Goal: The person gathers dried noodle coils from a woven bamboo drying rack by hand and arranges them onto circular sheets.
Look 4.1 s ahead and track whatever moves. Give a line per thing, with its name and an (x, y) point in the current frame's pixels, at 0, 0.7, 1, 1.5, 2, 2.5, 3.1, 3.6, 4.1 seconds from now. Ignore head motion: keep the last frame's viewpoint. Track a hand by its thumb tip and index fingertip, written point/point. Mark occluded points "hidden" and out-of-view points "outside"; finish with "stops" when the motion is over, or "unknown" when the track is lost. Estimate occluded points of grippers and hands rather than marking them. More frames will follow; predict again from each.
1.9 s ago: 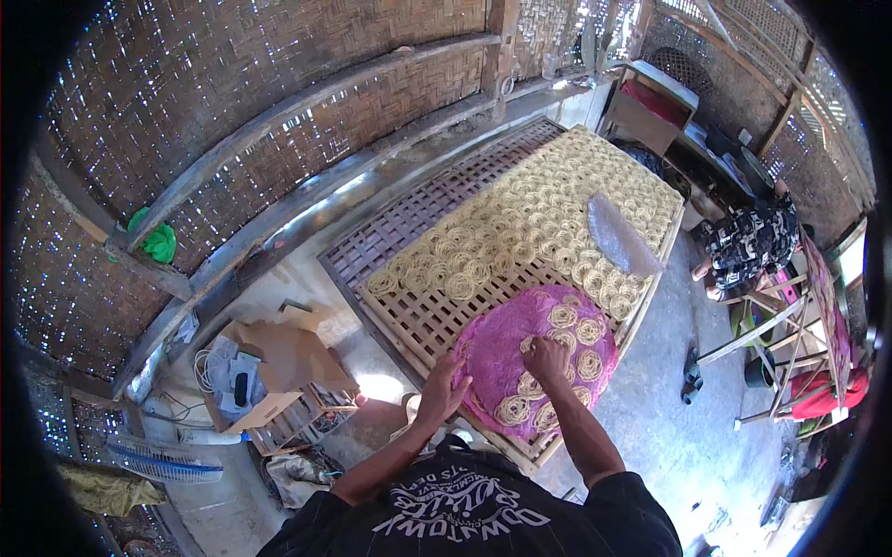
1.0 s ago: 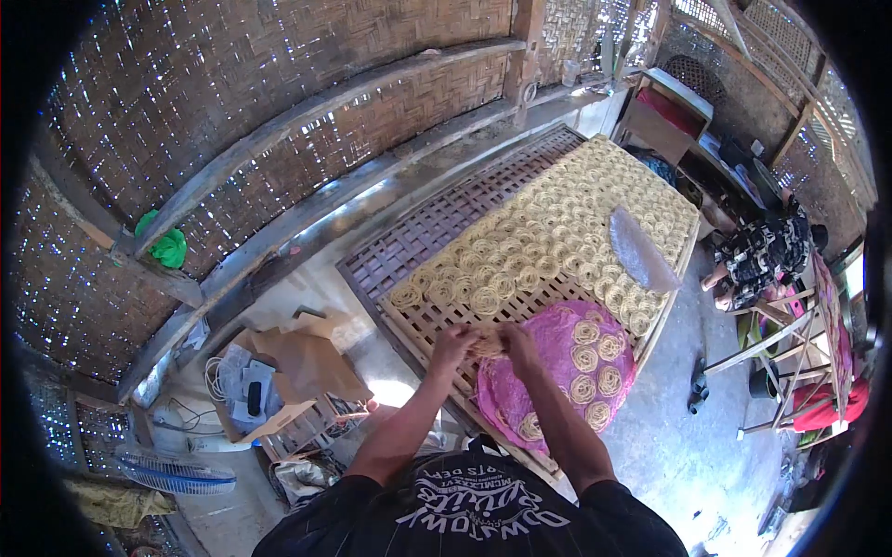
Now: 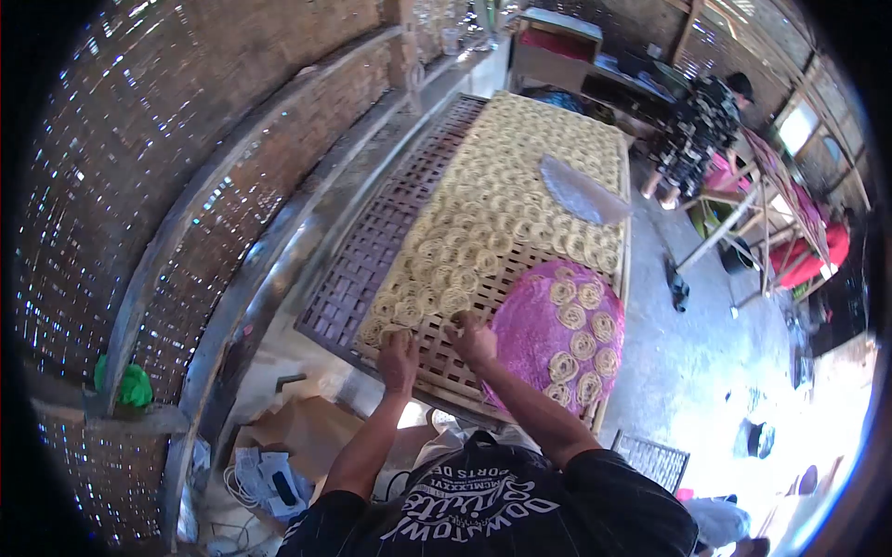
dried noodle coil: (563, 366) (563, 365) (558, 358) (511, 341) (500, 325) (440, 351) (426, 325) stops
dried noodle coil: hidden hidden hidden (505, 362) (493, 397) (426, 367) (410, 337) (417, 361) (432, 366)
left hand: (414, 340)/(405, 332) (563, 362)/(551, 360) (556, 357)/(554, 343) (524, 372)/(520, 356) (495, 386)/(499, 384) (429, 364)/(431, 359) (415, 327)/(405, 327) (398, 343)/(401, 325) (417, 367)/(406, 355)
right hand: (448, 328)/(456, 318) (560, 372)/(566, 364) (569, 360)/(570, 355) (519, 338)/(509, 334) (510, 318)/(500, 312) (444, 351)/(437, 347) (429, 316)/(434, 306) (417, 350)/(417, 360) (432, 360)/(432, 355)

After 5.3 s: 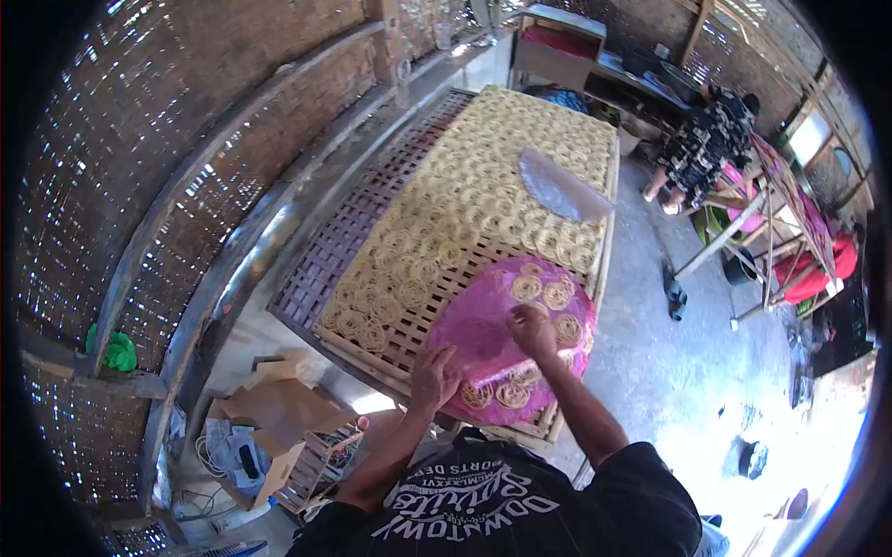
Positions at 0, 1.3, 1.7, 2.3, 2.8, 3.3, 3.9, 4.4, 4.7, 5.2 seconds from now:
pink round mesh sheet: (507, 323) (510, 338) (509, 342) (512, 340) (521, 340) (478, 327) (505, 344) (511, 355) (506, 365) (513, 335)
left hand: (461, 367)/(451, 348) (469, 392)/(481, 378) (453, 372)/(442, 350) (459, 348)/(440, 341) (471, 333)/(457, 333) (429, 292)/(423, 289) (455, 338)/(448, 333) (473, 358)/(483, 343) (466, 351)/(474, 335) (466, 301)/(442, 287)
right hand: (508, 319)/(515, 312) (580, 386)/(574, 390) (578, 377)/(584, 382) (577, 366)/(579, 367) (575, 354)/(575, 349) (549, 347)/(552, 338) (557, 378)/(581, 377) (530, 316)/(540, 269) (530, 313)/(529, 294) (564, 284)/(578, 280)

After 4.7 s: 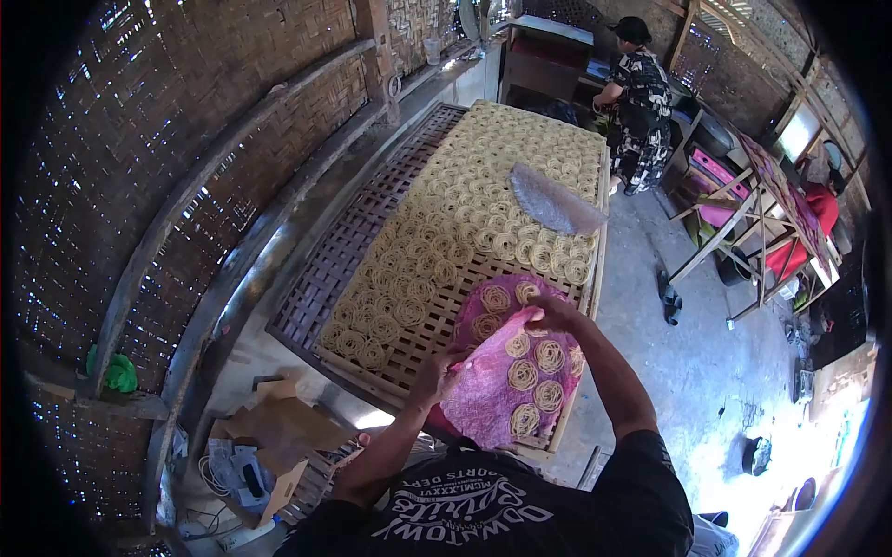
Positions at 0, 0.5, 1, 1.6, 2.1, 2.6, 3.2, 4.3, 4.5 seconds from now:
pink round mesh sheet: (505, 379) (511, 349) (509, 349) (514, 348) (517, 345) (388, 326) stops
pink round sheet stack with noodle coils: (488, 306) hidden hidden hidden (524, 410) (384, 337) hidden hidden hidden
dried noodle coil: (554, 314) (554, 314) (554, 314) (554, 314) (554, 314) (554, 314) (441, 310) (474, 279) (479, 266)
left hand: (465, 368)/(473, 352) (463, 318)/(439, 305) (462, 337)/(440, 328) (471, 339)/(457, 328) (473, 332)/(454, 331) (339, 311)/(331, 305) (407, 312)/(405, 302) (470, 273)/(468, 272) (474, 257)/(470, 254)
right hand: (527, 328)/(525, 309) (559, 297)/(572, 293) (563, 317)/(586, 315) (565, 342)/(565, 333) (558, 341)/(561, 330) (441, 323)/(444, 315) (430, 319)/(439, 314) (487, 270)/(485, 269) (487, 258)/(493, 255)

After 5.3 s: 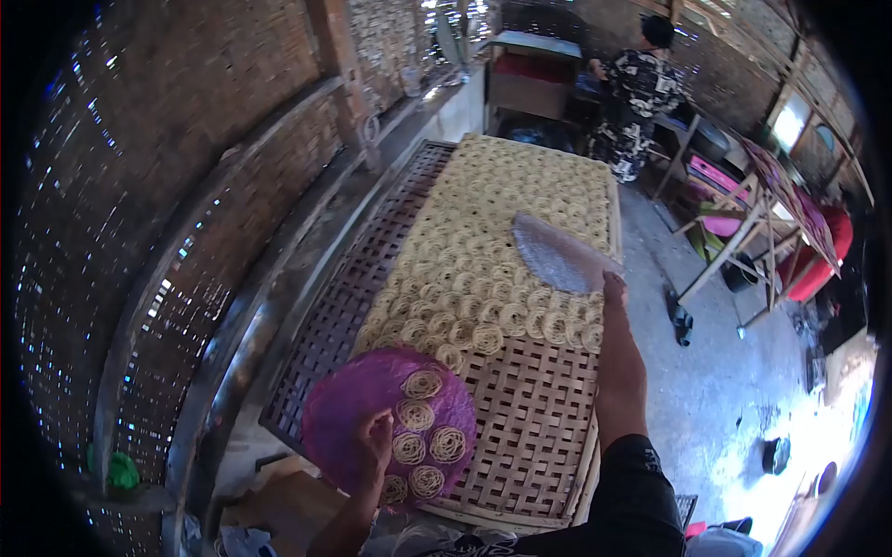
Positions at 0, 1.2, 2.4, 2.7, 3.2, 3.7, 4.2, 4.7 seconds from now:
translucent grey round sheet: (562, 256) (329, 350) stops
dried noodle coil: (422, 384) (422, 384) (471, 382) (506, 359) (469, 361) stops
dried noodle coil: (415, 414) (415, 414) (442, 390) (444, 385) (435, 387) (438, 385) (491, 381) (513, 340)
left hand: (391, 416)/(387, 408) (318, 399)/(314, 393) (446, 381)/(445, 361) (451, 388)/(453, 370) (434, 386)/(430, 367) (439, 378)/(431, 369) (476, 406)/(478, 389) (454, 446)/(457, 432)
right hand: (602, 270)/(604, 269) (363, 426)/(360, 414) (484, 376)/(478, 374) (520, 355)/(511, 350) (474, 356)/(474, 353) (472, 364)/(480, 367) (497, 363)/(492, 366) (513, 338)/(523, 329)

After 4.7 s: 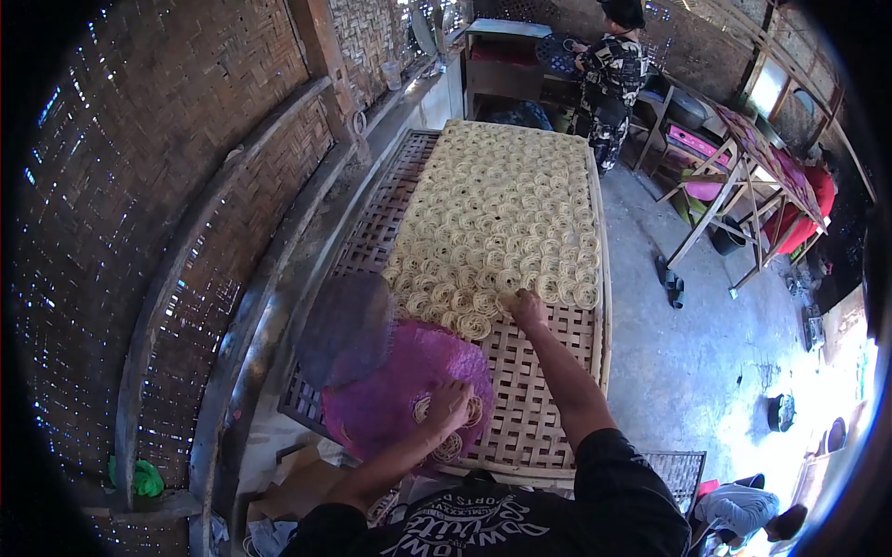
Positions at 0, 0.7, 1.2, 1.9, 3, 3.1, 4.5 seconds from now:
dried noodle coil: (468, 409) (506, 359) (496, 323) (506, 323) hidden hidden hidden
dried noodle coil: (424, 408) (424, 408) (440, 409) (460, 400) (531, 302) (531, 300) (508, 322)
dried noodle coil: (447, 446) (447, 446) (447, 446) (447, 446) (447, 446) (447, 446) (464, 421)
left hand: (467, 405)/(468, 391) (507, 351)/(509, 347) (436, 410)/(434, 394) (458, 398)/(452, 393) (525, 298)/(519, 288) (524, 300)/(518, 288) (457, 438)/(454, 415)
right hand: (510, 301)/(518, 293) (515, 355)/(509, 356) (493, 318)/(496, 308) (466, 388)/(469, 402) (537, 303)/(545, 295) (539, 306)/(548, 296) (480, 417)/(483, 418)

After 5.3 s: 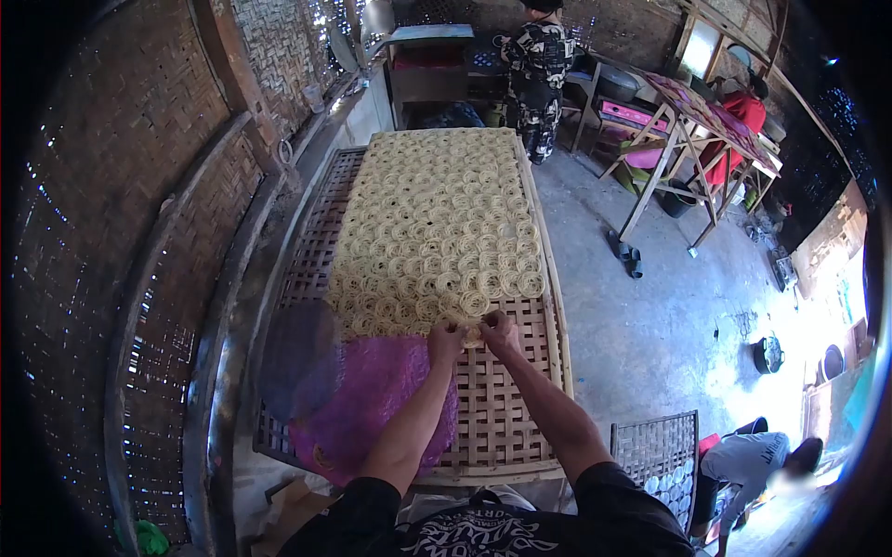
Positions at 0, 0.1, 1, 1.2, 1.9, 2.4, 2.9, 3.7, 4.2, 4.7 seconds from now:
pink round mesh sheet: (372, 404) (372, 404) (372, 404) (372, 404) (415, 398) (419, 390) (418, 395) (323, 348) (267, 369) (266, 374)
dried noodle coil: hidden hidden (401, 458) (406, 460) (481, 427) (502, 309) (503, 305) (488, 307) stops
left hand: (466, 328)/(461, 333) (468, 324)/(462, 327) (395, 455)/(384, 450) (400, 454)/(392, 452) (462, 450)/(453, 436) (464, 419)/(455, 410) (392, 358)/(370, 340) (264, 357)/(259, 357) (286, 405)/(259, 399) (370, 452)/(352, 435)
right hand: (480, 323)/(484, 320) (483, 320)/(488, 315) (424, 438)/(421, 432) (415, 459)/(418, 449) (481, 418)/(482, 422) (501, 307)/(499, 300) (499, 309)/(512, 296) (505, 375)/(511, 360) (414, 385)/(421, 376) (421, 404)/(432, 399)

